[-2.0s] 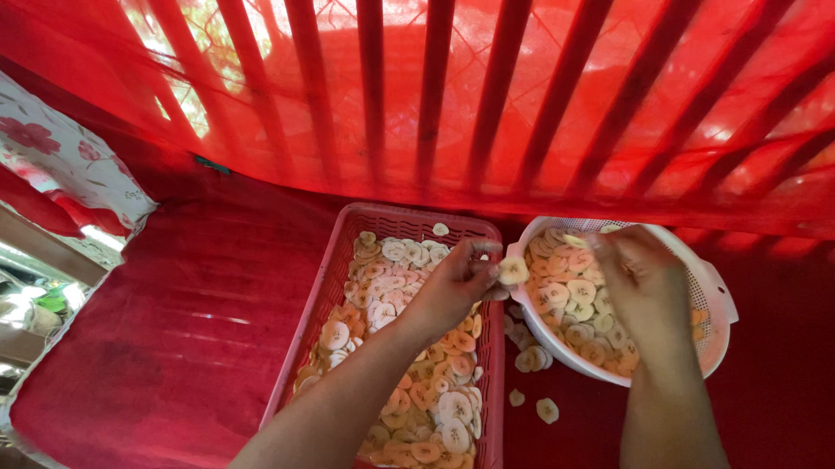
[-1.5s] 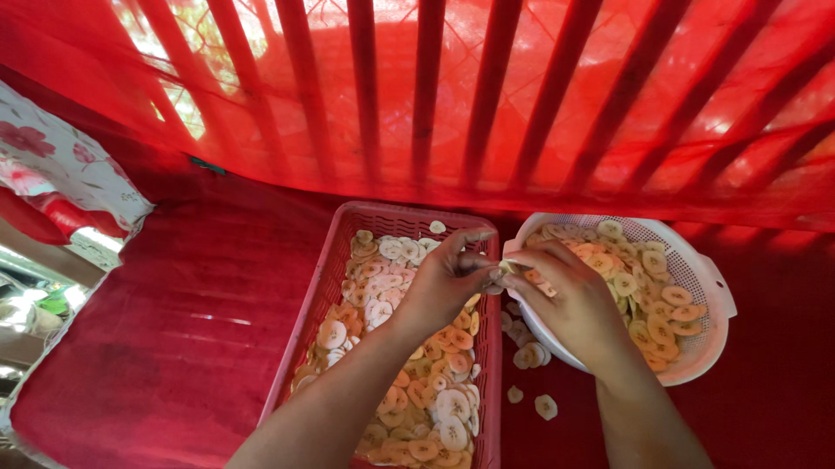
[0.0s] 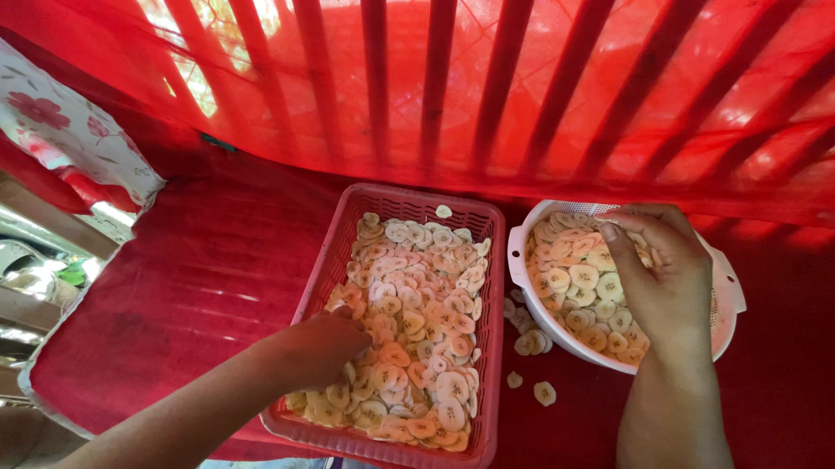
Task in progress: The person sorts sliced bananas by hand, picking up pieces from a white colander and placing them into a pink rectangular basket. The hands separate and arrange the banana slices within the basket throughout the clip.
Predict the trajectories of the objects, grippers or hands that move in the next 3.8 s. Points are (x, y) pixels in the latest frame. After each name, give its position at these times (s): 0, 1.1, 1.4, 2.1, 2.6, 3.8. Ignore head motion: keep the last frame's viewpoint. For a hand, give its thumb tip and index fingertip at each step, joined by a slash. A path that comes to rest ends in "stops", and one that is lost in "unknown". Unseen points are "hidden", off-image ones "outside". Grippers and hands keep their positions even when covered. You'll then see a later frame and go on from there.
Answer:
bunch of banana slices: hidden (336, 392) (337, 392) (425, 241) (509, 237) (507, 258)
left hand: (340, 386)/(363, 354) (319, 425)/(342, 371) (319, 425)/(352, 375) (436, 257)/(440, 236) (525, 258)/(529, 235) (514, 274)/(523, 253)
right hand: (605, 230)/(607, 214) (601, 237)/(598, 222) (595, 241)/(592, 224) (539, 264)/(532, 239) (533, 254)/(541, 217) (532, 261)/(526, 239)

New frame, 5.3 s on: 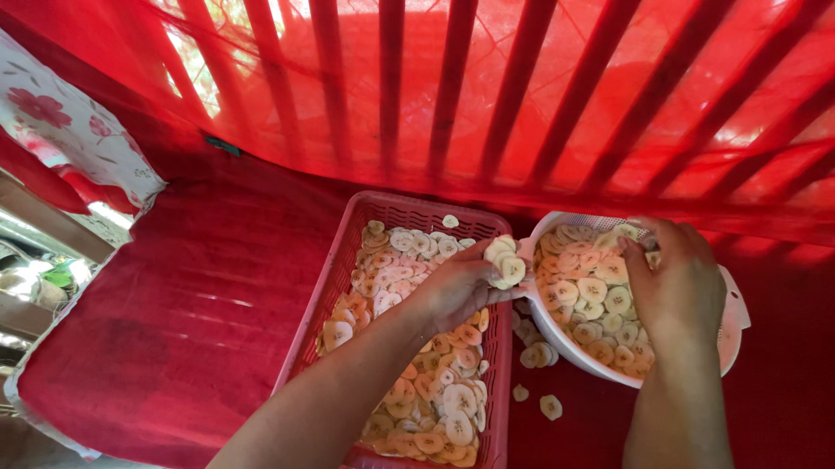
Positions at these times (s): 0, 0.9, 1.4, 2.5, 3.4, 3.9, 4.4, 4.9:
left hand: (500, 265)/(516, 242) (512, 270)/(517, 248) (511, 263)/(519, 251) (506, 254)/(521, 244) (522, 280)/(530, 258) (524, 279)/(528, 263) (507, 273)/(528, 254) (504, 266)/(521, 245)
right hand: (626, 242)/(641, 223) (528, 296)/(527, 260) (529, 275)/(531, 245) (566, 252)/(562, 237) (545, 261)/(548, 248) (571, 254)/(576, 237) (588, 249)/(586, 231) (573, 253)/(583, 243)

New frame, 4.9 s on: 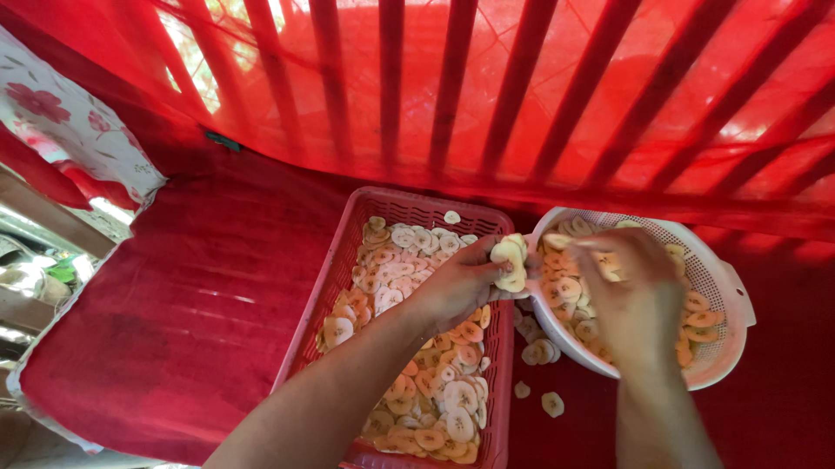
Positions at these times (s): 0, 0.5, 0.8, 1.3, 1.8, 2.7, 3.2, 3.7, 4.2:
bunch of banana slices: (510, 262) (514, 255) (512, 254) (516, 265) (517, 288) (515, 261) (511, 247) stops
left hand: (506, 264)/(524, 243) (505, 262)/(523, 239) (504, 257)/(521, 240) (505, 257)/(528, 244) (519, 274)/(540, 270) (499, 272)/(524, 233) (510, 265)/(519, 228) (509, 264)/(517, 227) (508, 260)/(513, 235)
right hand: (576, 251)/(587, 241) (523, 286)/(517, 257) (521, 282)/(515, 242) (587, 247)/(575, 221) (534, 289)/(521, 260) (585, 249)/(580, 239) (526, 279)/(527, 249) (542, 264)/(534, 241) (606, 231)/(610, 216)

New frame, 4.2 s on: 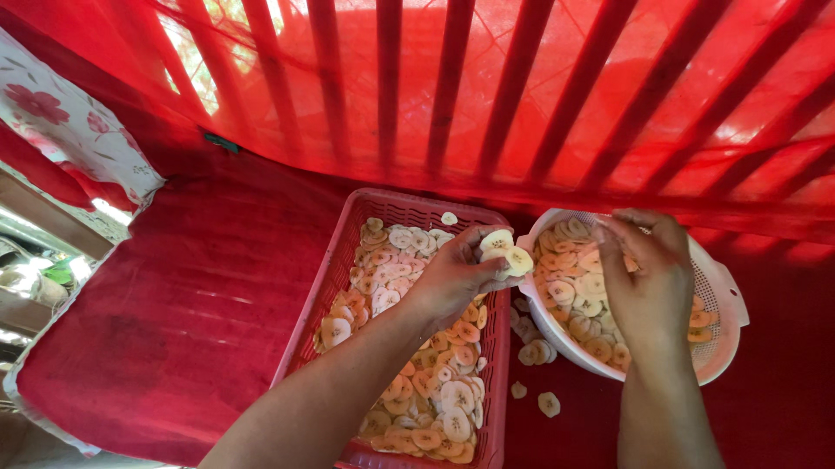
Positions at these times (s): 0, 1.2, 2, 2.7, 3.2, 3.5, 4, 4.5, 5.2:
bunch of banana slices: (506, 254) (521, 271) (508, 284) (555, 250) hidden hidden hidden hidden hidden
bunch of banana slices: hidden hidden hidden hidden hidden hidden (463, 438) (459, 287) (524, 227)
left hand: (504, 260)/(510, 236) (520, 280)/(529, 236) (516, 262)/(529, 243) (505, 251)/(520, 222) (460, 439)/(473, 385) (454, 448)/(472, 401) (450, 452)/(467, 432) (462, 290)/(455, 265) (516, 230)/(531, 214)
right hand: (600, 232)/(604, 216) (555, 262)/(555, 239) (549, 267)/(542, 249) (569, 258)/(561, 236) (651, 238)/(657, 221) (649, 239)/(656, 223) (645, 243)/(656, 222) (589, 255)/(589, 232) (547, 252)/(545, 227)

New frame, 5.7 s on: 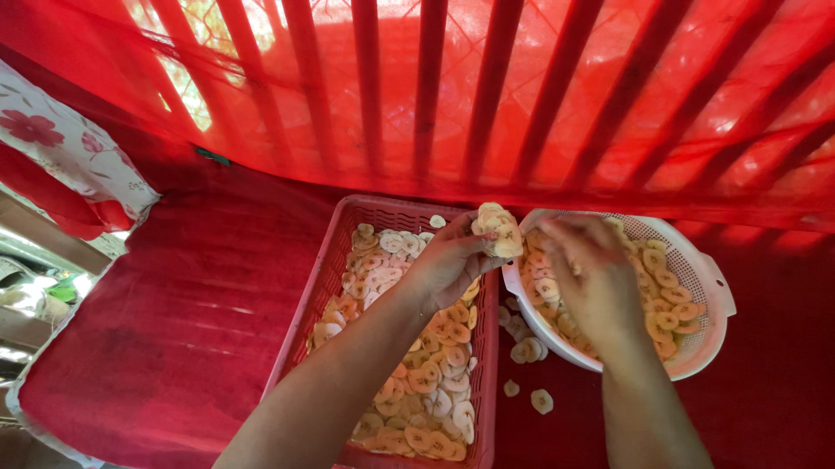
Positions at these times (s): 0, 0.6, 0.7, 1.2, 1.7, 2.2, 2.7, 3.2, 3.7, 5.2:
left hand: (491, 232)/(497, 213) (498, 235)/(500, 212) (494, 229)/(496, 209) (499, 237)/(502, 207) (500, 240)/(499, 209) (503, 238)/(506, 214) (522, 266)/(516, 238) (519, 264)/(508, 239) (517, 266)/(519, 221) (501, 244)/(503, 217)
right hand: (541, 248)/(540, 223) (568, 222)/(566, 208) (605, 226)/(605, 205) (514, 266)/(512, 236) (574, 228)/(571, 215) (530, 260)/(525, 240) (514, 262)/(516, 233) (555, 238)/(562, 228) (526, 260)/(529, 234) (600, 219)/(609, 208)

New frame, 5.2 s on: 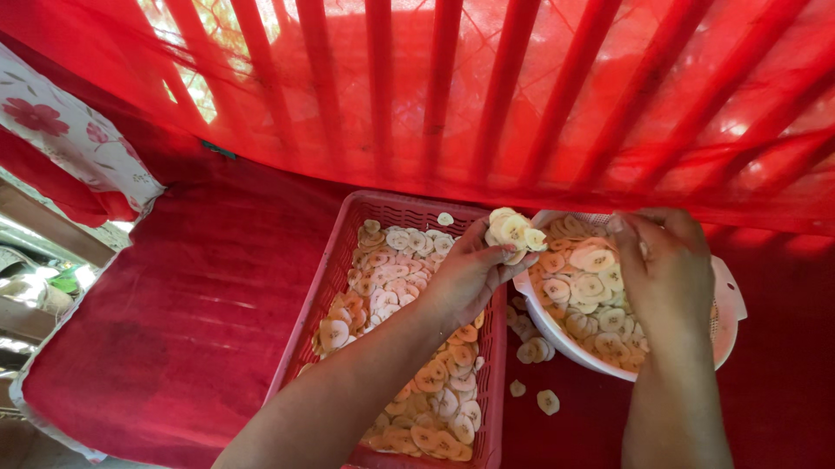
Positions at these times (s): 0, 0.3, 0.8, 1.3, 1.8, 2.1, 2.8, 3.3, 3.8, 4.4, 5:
bunch of banana slices: (514, 233) (521, 240) (521, 232) (527, 236) (527, 238) (514, 237) (524, 242) (527, 247) (526, 246) (518, 242) (518, 242)
left hand: (512, 245)/(515, 218) (520, 253)/(525, 223) (523, 253)/(525, 219) (531, 257)/(534, 224) (532, 259)/(533, 233) (519, 247)/(524, 227) (505, 236)/(528, 228) (518, 244)/(535, 231) (517, 240)/(532, 232) (518, 246)/(527, 233) (520, 251)/(527, 234)
right hand: (616, 222)/(624, 211) (549, 251)/(552, 235) (530, 257)/(540, 238) (545, 244)/(545, 234) (549, 245)/(548, 238) (626, 230)/(629, 212) (556, 251)/(559, 232) (543, 250)/(539, 233) (552, 243)/(548, 227) (576, 237)/(574, 221) (614, 220)/(616, 207)

